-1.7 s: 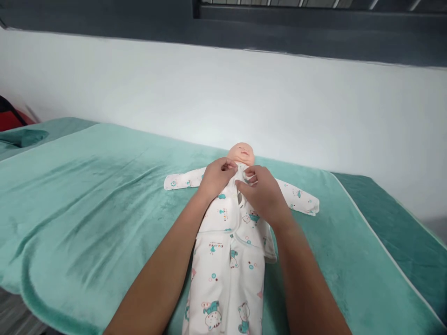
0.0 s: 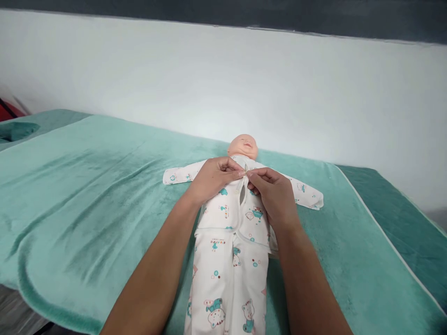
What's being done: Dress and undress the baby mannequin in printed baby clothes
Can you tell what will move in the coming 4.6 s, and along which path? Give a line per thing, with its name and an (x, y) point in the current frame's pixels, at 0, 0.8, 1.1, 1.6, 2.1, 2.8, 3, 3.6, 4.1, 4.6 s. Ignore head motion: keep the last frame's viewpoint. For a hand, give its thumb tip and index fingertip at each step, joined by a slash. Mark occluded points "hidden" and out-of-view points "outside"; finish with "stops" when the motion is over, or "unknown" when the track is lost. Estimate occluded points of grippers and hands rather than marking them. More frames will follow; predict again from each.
left hand: (246, 172)/(241, 175) (243, 176)/(242, 172) (240, 177)/(240, 171) (236, 180)/(238, 170) (238, 180)/(238, 180) (240, 193)/(235, 192) (239, 199)/(234, 198) (239, 195)/(235, 195) (237, 197)/(234, 196) (243, 196)/(241, 195)
right hand: (247, 171)/(247, 176) (248, 179)/(245, 175) (248, 177)/(246, 174) (248, 177)/(246, 173) (251, 177)/(250, 173) (245, 189)/(254, 200) (242, 203)/(249, 209) (246, 201)/(248, 207) (247, 201)/(253, 212) (243, 189)/(247, 206)

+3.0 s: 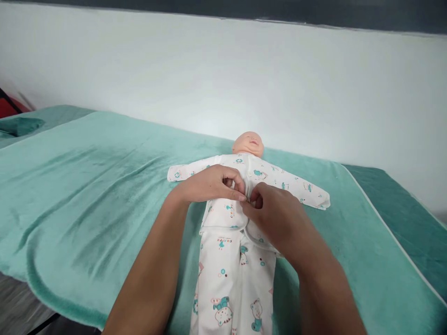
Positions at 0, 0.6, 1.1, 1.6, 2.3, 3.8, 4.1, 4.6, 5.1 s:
left hand: (246, 198)/(241, 196) (246, 194)/(242, 193) (245, 196)/(241, 195) (251, 195)/(249, 194) (252, 199)/(247, 193) (241, 203)/(244, 194) (243, 205)/(241, 196) (242, 159)/(251, 155) (246, 164)/(254, 156)
right hand: (249, 201)/(257, 208) (253, 200)/(255, 206) (254, 200)/(260, 211) (251, 188)/(255, 205) (249, 182)/(254, 196) (246, 191)/(247, 194) (247, 192)/(247, 195) (268, 172)/(264, 169) (255, 167)/(247, 159)

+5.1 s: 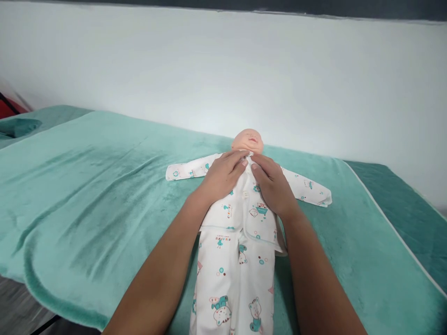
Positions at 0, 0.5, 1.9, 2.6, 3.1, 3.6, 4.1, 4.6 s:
left hand: (245, 161)/(253, 153) (240, 164)/(252, 166) (181, 175)/(180, 162) (170, 184)/(176, 166) (182, 309)/(199, 285) outside/(207, 334) outside outside
right hand: (254, 164)/(245, 156) (265, 164)/(254, 169) unknown

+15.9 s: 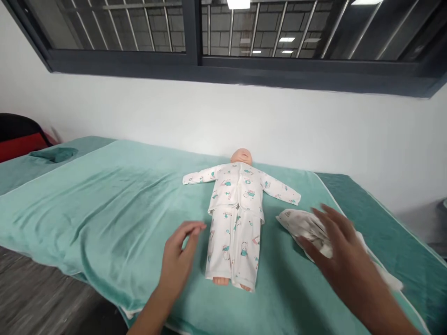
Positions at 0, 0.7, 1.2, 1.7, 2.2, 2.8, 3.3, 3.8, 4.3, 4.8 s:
left hand: (199, 228)/(204, 226) (238, 165)/(244, 163) (238, 165)/(244, 163) (238, 166)/(245, 165) (239, 166)/(242, 165) (239, 166)/(241, 166) (240, 166)/(242, 167) (242, 166)/(244, 168) (239, 175)/(240, 176) (239, 174)/(240, 176)
right hand: (304, 236)/(308, 211) (248, 167)/(244, 164) (247, 167)/(242, 162) (247, 165)/(244, 163) (247, 165)/(246, 163) (247, 165)/(245, 164) (246, 165)/(245, 164) (247, 165)/(246, 163) (245, 172)/(240, 170) (244, 173)/(237, 170)

